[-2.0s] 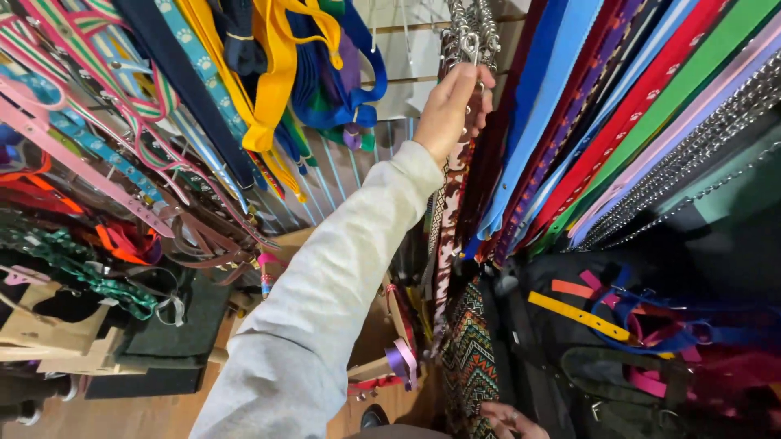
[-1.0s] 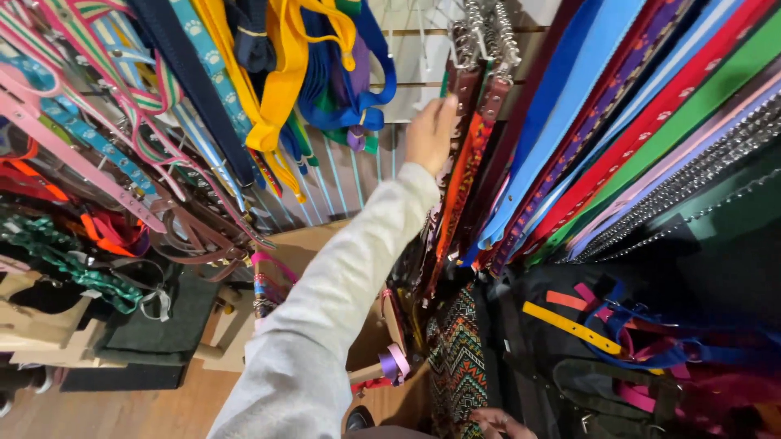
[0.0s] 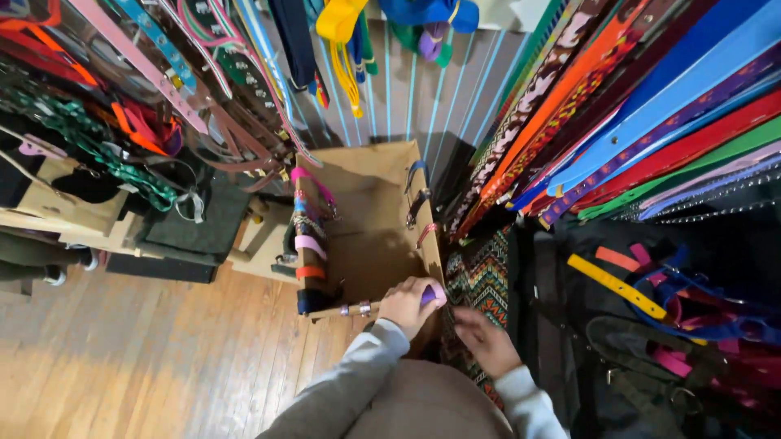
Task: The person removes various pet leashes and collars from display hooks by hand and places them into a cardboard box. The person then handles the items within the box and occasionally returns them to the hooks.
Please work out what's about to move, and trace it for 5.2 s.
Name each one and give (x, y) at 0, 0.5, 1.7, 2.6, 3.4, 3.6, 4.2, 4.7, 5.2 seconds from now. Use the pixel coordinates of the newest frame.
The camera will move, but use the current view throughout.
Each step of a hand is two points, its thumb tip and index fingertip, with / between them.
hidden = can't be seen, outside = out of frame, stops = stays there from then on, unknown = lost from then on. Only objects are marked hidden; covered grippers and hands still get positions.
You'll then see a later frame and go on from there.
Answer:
narrow light pink leash: (437, 293) (448, 307) (493, 278) (489, 240) (499, 153) (494, 174) (523, 131) stops
left hand: (438, 301)/(434, 285) (434, 302)/(424, 302) (528, 160)/(557, 168) (678, 23)/(629, 41) outside outside (518, 105)/(489, 129) (351, 257)/(337, 266) (313, 254)/(310, 232)
right hand: (459, 330)/(455, 313) (443, 304)/(445, 301) (486, 336)/(478, 317) (516, 333)/(510, 317) (525, 333)/(522, 319) (523, 336)/(520, 324) (517, 351)/(510, 339) (445, 357)/(442, 349) (405, 376)/(402, 362)

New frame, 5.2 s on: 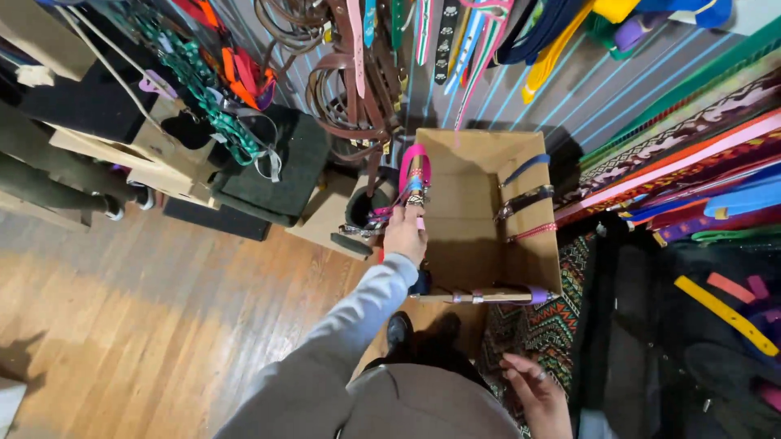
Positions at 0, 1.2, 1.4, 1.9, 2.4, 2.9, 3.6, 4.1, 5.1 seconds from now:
wide light pink leash: (419, 223) (552, 352) (596, 350) (620, 361) (664, 340) (682, 287) (772, 130) (681, 165) (690, 138)
left hand: (418, 235)/(421, 213) (571, 431)/(597, 434) (618, 434)/(610, 429) (684, 312)/(698, 327) outside/(762, 327) outside outside outside (483, 307)/(476, 303)
right hand: (514, 372)/(507, 358) (555, 347)/(531, 330) (615, 361)/(583, 344) (650, 406)/(614, 386) (686, 384)/(654, 360) (682, 353)/(664, 324) (681, 358)/(666, 337) (674, 363)/(659, 342) (616, 395)/(595, 375)

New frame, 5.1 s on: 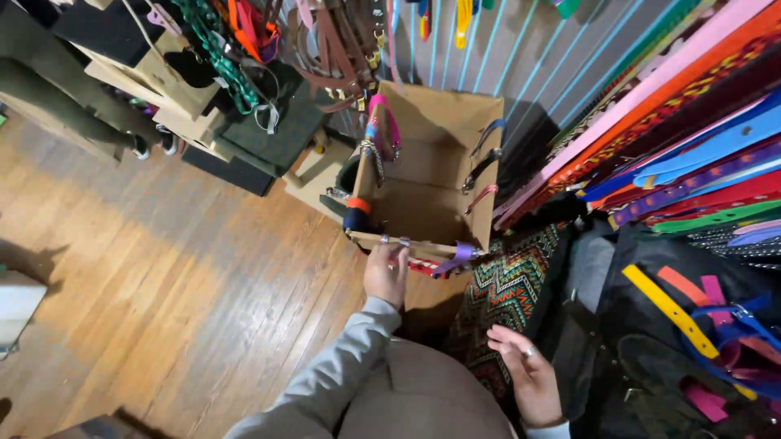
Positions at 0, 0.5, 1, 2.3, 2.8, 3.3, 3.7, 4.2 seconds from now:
pink floral leash with leather end: (404, 243) (418, 253) (431, 267) (467, 295) (614, 178) (668, 116) (654, 89) (624, 107)
left hand: (404, 250)/(401, 247) (422, 260)/(420, 259) (430, 251)/(434, 247) (517, 168)/(537, 205) (689, 98)/(697, 146) outside outside outside
right hand: (506, 347)/(496, 329) (447, 317)/(441, 301) (425, 286)/(424, 286) (460, 355)/(454, 357) (508, 335)/(507, 320) (549, 346)/(531, 330) (538, 346)/(533, 331) (527, 362)/(523, 346)

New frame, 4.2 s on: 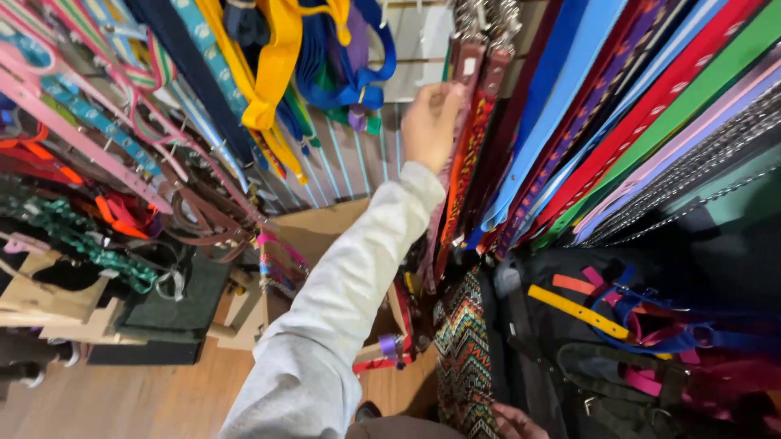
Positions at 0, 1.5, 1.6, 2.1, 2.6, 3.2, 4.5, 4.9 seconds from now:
thin lilac patterned leash: (323, 371) (323, 371) (323, 371) (345, 372) (367, 369) (392, 387) (449, 335) (433, 294)
left hand: (459, 89)/(454, 92) (345, 375)/(347, 378) (322, 378)/(321, 386) (351, 375)/(353, 374) (370, 366)/(379, 365) (388, 359)/(408, 353) (446, 220)/(464, 232) (490, 147)/(508, 153)
right hand: (503, 423)/(494, 408) outside/(468, 434) outside/(466, 435) (447, 434)/(439, 419) (377, 406)/(374, 378) (408, 419)/(410, 409) (464, 397)/(465, 398) (479, 398)/(475, 382)

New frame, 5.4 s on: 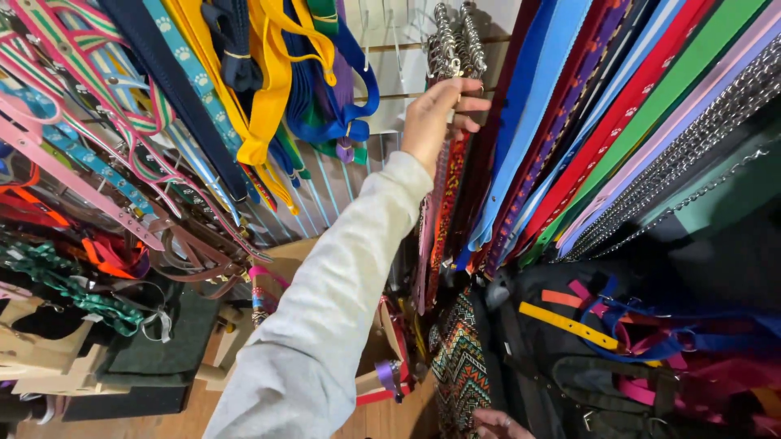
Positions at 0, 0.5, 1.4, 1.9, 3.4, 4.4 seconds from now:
thin lilac patterned leash: (436, 207) (428, 206) (400, 207) stops
purple leash with leather end: (386, 374) (386, 374) (386, 374) (396, 385) (418, 372) (414, 335)
left hand: (458, 84)/(479, 86) (454, 86)/(452, 105) (390, 392)/(389, 384) (398, 377)/(395, 381) (368, 247)/(399, 250) (437, 235)/(420, 245)
right hand: (489, 423)/(475, 412) (483, 434)/(476, 418) outside/(443, 438) outside outside (462, 420)/(454, 401)

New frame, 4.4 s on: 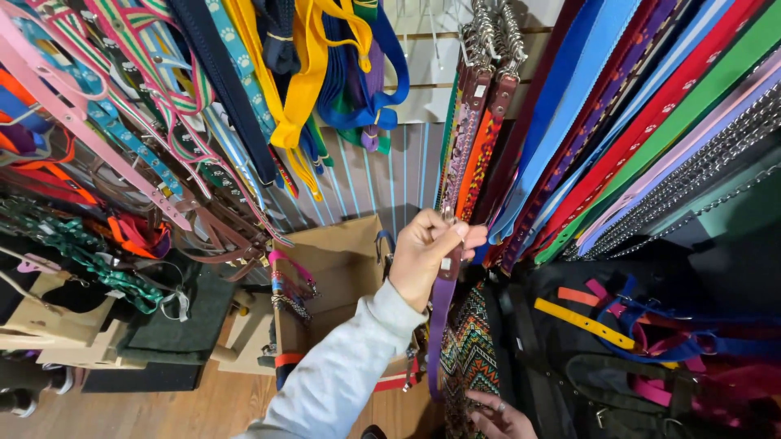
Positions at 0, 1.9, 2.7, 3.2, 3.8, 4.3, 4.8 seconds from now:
purple leash with leather end: (438, 323) (452, 198) stops
magenta leash: (287, 262) (287, 262) (266, 266) (284, 271) (232, 348) outside (425, 430)
left hand: (467, 226)/(450, 236) (414, 239)/(416, 231) (273, 273)/(275, 266) (284, 264)/(275, 257) (237, 367)/(241, 368) outside/(378, 417) (373, 328)/(396, 335)

